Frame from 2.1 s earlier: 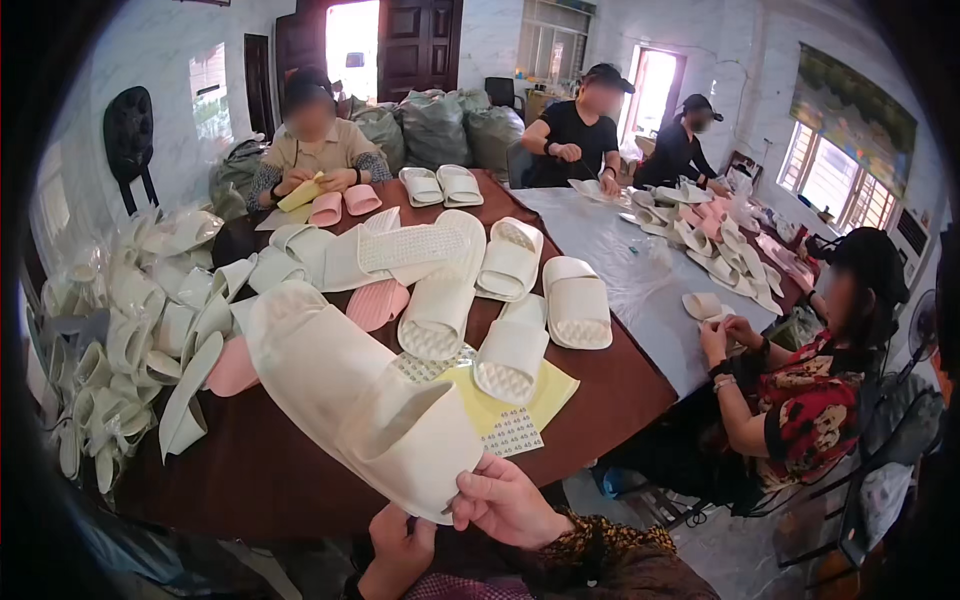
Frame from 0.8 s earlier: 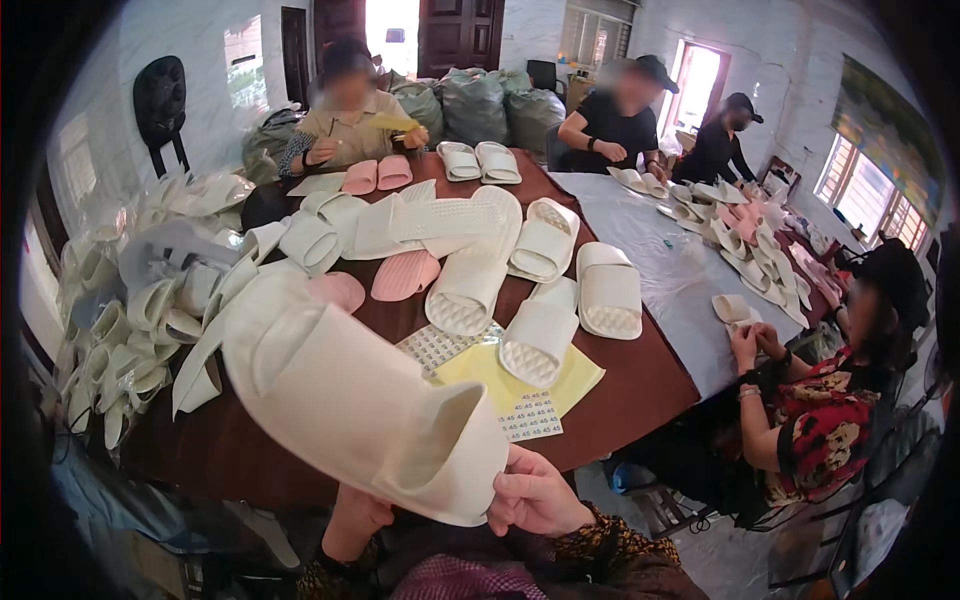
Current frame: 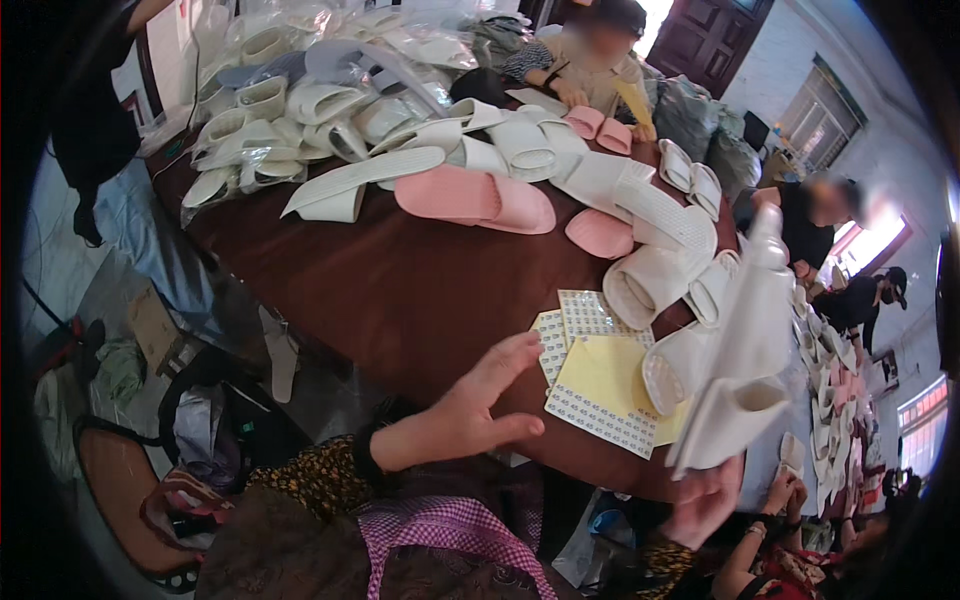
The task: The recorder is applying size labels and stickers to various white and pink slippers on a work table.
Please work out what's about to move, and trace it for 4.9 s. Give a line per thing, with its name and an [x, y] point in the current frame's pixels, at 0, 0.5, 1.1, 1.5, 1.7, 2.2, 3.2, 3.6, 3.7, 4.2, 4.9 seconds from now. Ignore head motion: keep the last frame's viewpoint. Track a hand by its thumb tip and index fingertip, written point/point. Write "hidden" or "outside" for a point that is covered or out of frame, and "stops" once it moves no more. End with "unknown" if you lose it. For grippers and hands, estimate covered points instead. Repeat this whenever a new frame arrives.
nested pair of white slippers: [742, 352] [800, 412] [762, 418] [760, 423] stops
white slipper: [357, 180] [357, 180] [357, 180] [357, 180] [357, 180] [376, 171] [349, 142] [478, 322] [515, 371] [541, 397] [546, 396]
white slipper: [477, 156] [477, 156] [477, 156] [477, 156] [477, 156] [477, 156] [477, 156] [477, 156] [477, 156] [477, 156] [454, 170]
left hand: [534, 422]/[541, 352] [441, 358]/[446, 342] [376, 296]/[378, 273] [308, 226]/[297, 183] [302, 220]/[302, 181] [310, 203]/[317, 181] [259, 165]/[272, 159] [369, 257]/[382, 257] [424, 292]/[433, 299] [401, 166]/[401, 179] [395, 175]/[384, 186]
right hand: [733, 457]/[727, 442] [795, 437]/[791, 438] [764, 432]/[757, 428] [753, 427]/[753, 410] [707, 432]/[703, 415] [656, 435]/[647, 423] [645, 433]/[636, 423] [642, 419]/[654, 376] [643, 418]/[645, 377] [658, 416]/[647, 392] [650, 421]/[643, 403]

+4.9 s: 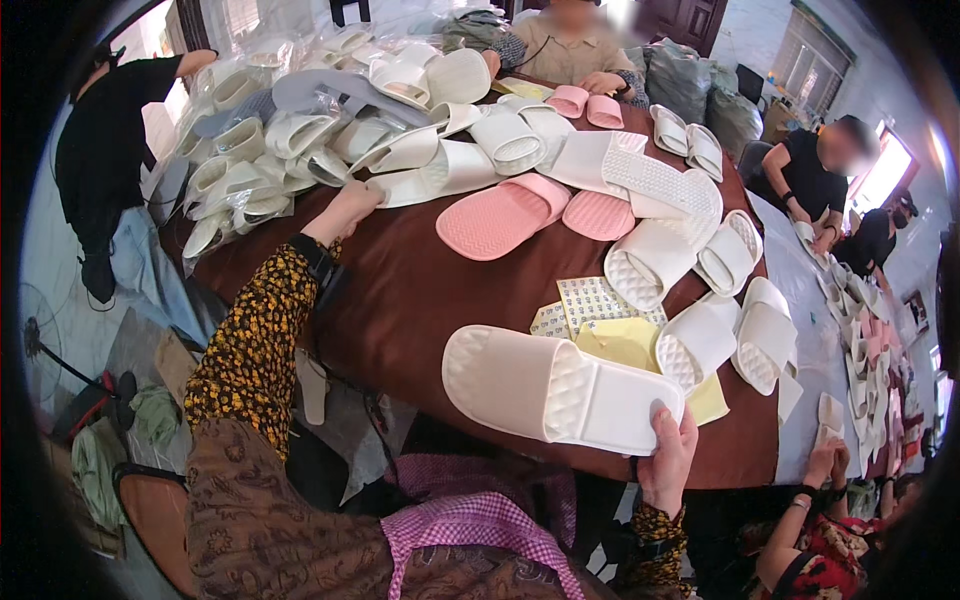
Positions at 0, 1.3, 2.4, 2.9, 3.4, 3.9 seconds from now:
white slipper: [559, 390] [627, 345] [549, 350] stops
white slipper: [435, 174] [452, 304] [452, 371] [455, 308] [535, 306] [535, 306]
left hand: [377, 190]/[368, 203] [399, 385]/[402, 344] [416, 397]/[432, 364] [413, 331]/[423, 298] [489, 373]/[503, 327] [591, 458]/[623, 420]
right hand: [667, 405]/[659, 386] [723, 455]/[706, 424] [479, 490]/[483, 450] [693, 428]/[687, 416] [683, 419]/[681, 408] [648, 412]/[651, 396]

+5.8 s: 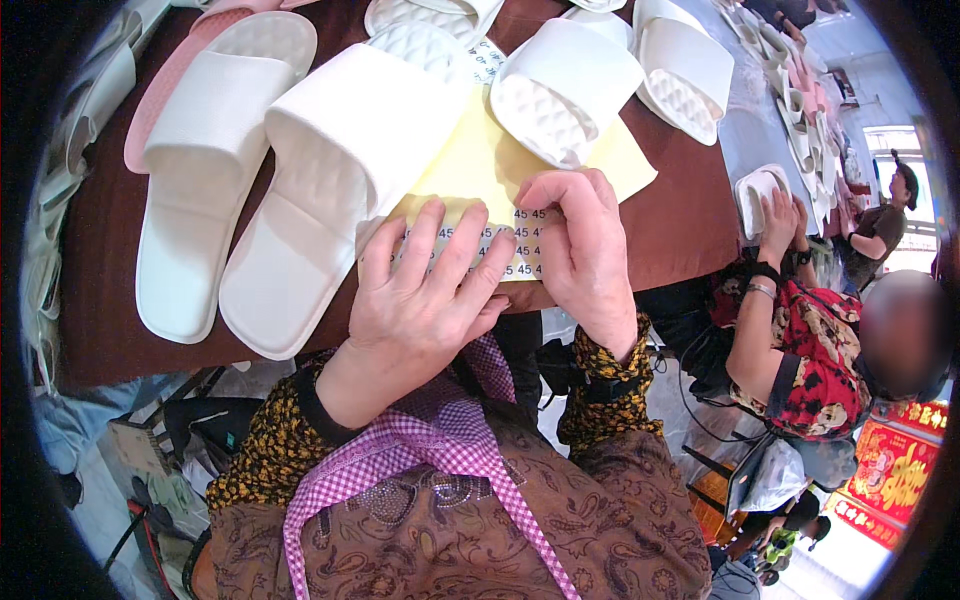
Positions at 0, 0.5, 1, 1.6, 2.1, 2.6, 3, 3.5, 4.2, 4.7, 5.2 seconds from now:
white slipper: [338, 187] [338, 187] [338, 187] [338, 187] [338, 187] [353, 157] [366, 165] [366, 144] [374, 168] [381, 157] [368, 157]
small size 45 sticker: hidden hidden hidden [528, 208] [578, 197] [394, 265] [338, 233] [342, 231] [348, 230] hidden hidden
left hand: [493, 297]/[498, 237] [493, 298]/[496, 239] [491, 300]/[498, 241] [486, 299]/[500, 238] [492, 307]/[488, 227] [300, 307]/[263, 258] [331, 332]/[288, 289] [330, 329]/[299, 300] [329, 320]/[305, 293] [328, 324]/[306, 296] [317, 317]/[302, 289]
right hand: [551, 222]/[534, 201] [542, 221]/[540, 198] [527, 215]/[529, 190] [547, 205]/[541, 176] [579, 210]/[584, 168] [415, 243]/[405, 204] [353, 216]/[337, 196] [349, 222]/[339, 203] [367, 202]/[354, 183] [354, 297]/[329, 262] [363, 277]/[332, 248]

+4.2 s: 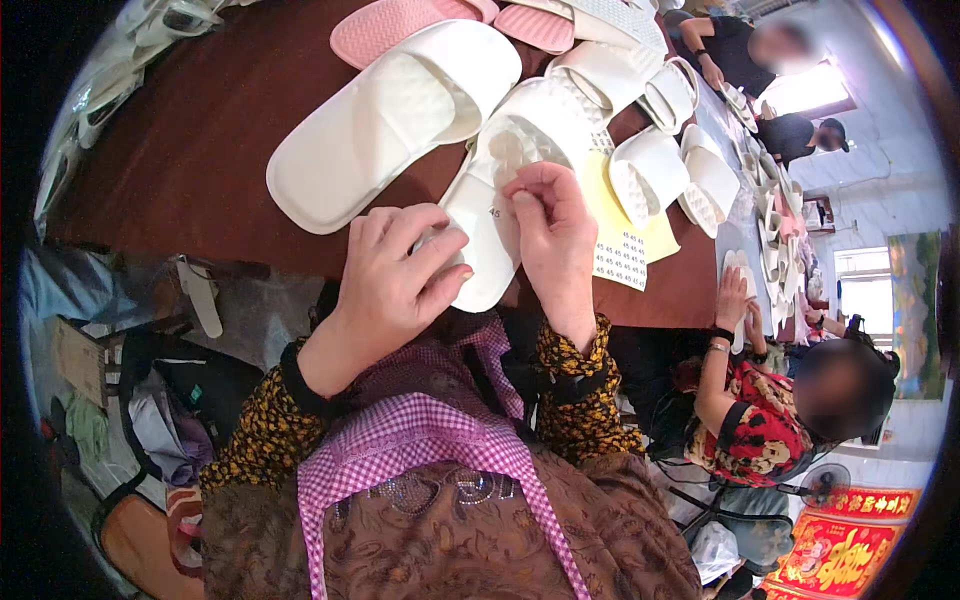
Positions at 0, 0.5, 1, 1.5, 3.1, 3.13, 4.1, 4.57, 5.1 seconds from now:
left hand: [459, 271]/[459, 240] [445, 277]/[449, 245] [436, 269]/[449, 238] [432, 266]/[445, 236] [472, 270]/[487, 232] [473, 270]/[488, 232] [467, 267]/[478, 225] [436, 251]/[449, 206] [405, 232]/[410, 194]
right hand: [522, 199]/[520, 182] [489, 260]/[492, 225] [499, 249]/[498, 216] [518, 227]/[513, 207] [516, 259]/[519, 224] [514, 260]/[519, 225] [501, 272]/[506, 234] [488, 276]/[491, 244] [543, 246]/[535, 218]

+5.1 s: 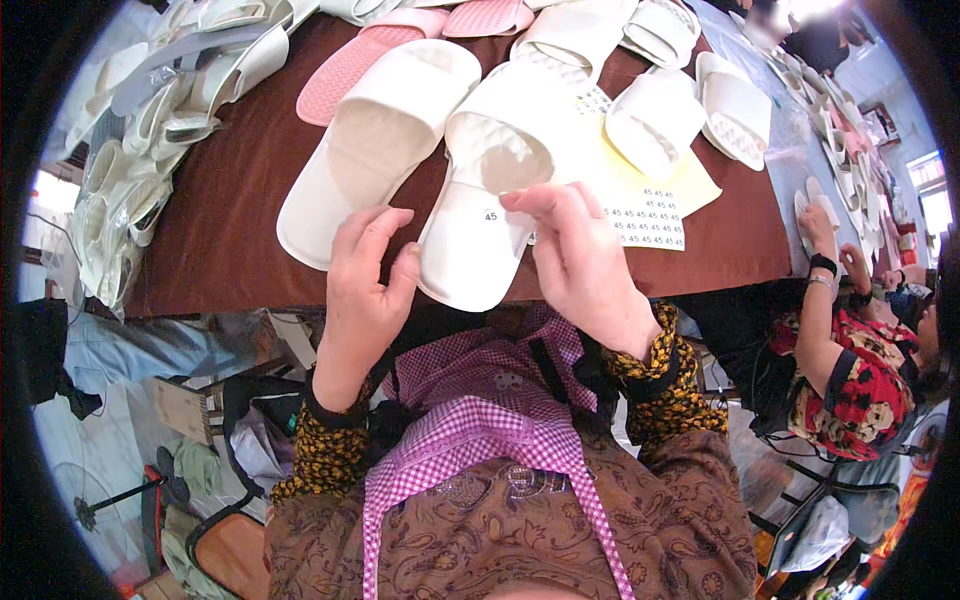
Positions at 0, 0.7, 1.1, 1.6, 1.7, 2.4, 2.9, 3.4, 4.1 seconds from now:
white slipper: [495, 180] [495, 180] [495, 182] [498, 145] [473, 123] [437, 156] [502, 169] [672, 121] [793, 164]
white slipper: [375, 147] [382, 148] [378, 177] [259, 172] [261, 181] [285, 129] [347, 130] [513, 16] [780, 123]
small size 45 sticker: [490, 216] [490, 216] [490, 223] [486, 178] [447, 148] [366, 146] hidden hidden hidden
left hand: [410, 249]/[404, 215] [306, 190]/[290, 162] [322, 231]/[324, 205] [285, 265]/[266, 233] [307, 260]/[280, 222] [423, 237]/[378, 184] [498, 257]/[449, 191] [523, 262]/[525, 223] [516, 242]/[517, 215]
right hand: [548, 227]/[524, 202] [568, 132]/[556, 100] [532, 108]/[532, 82] [620, 65]/[608, 71] [621, 77]/[607, 86] [576, 177]/[545, 170] [577, 192]/[543, 181] [738, 179]/[715, 169] [804, 180]/[802, 183]

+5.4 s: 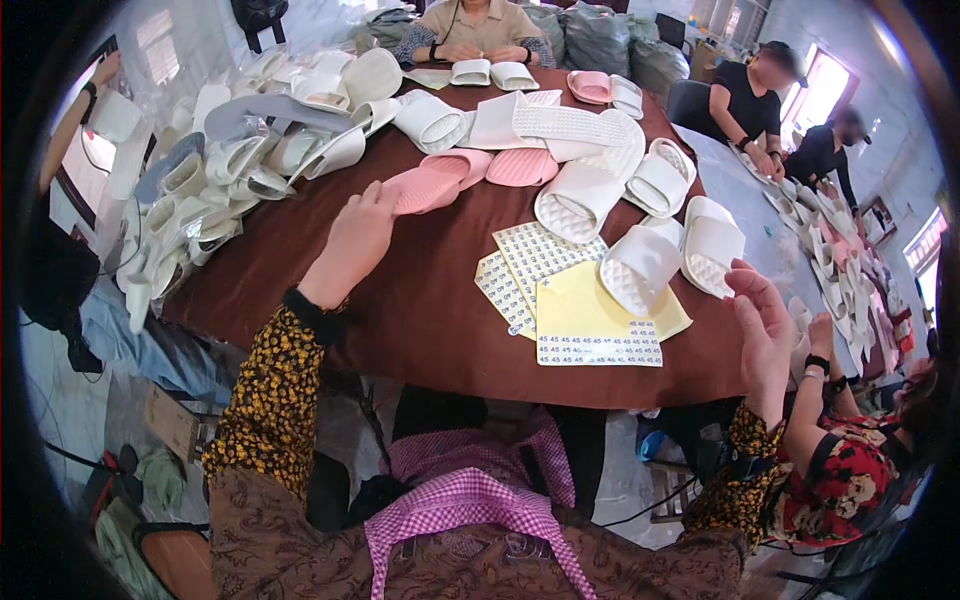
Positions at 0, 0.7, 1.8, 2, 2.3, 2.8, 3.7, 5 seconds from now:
pink slipper: [426, 186] [372, 223] [544, 328] [564, 324] [569, 290] [507, 265] [467, 281] [475, 272]
pink slipper: [471, 163] [471, 163] [442, 197] [445, 198] [444, 203] [406, 273] [406, 286] [406, 287]
left hand: [385, 218]/[394, 187] [293, 220]/[306, 224] [420, 216]/[399, 205] [428, 230]/[404, 215] [424, 234]/[414, 238] [389, 310]/[395, 320] [394, 325]/[399, 307] [388, 323]/[399, 309]
right hand: [739, 298]/[735, 277] [659, 296]/[646, 273] [626, 361]/[607, 344] [641, 352]/[618, 337] [632, 323]/[610, 307] [561, 297]/[547, 282] [506, 328]/[496, 293] [509, 323]/[501, 295]

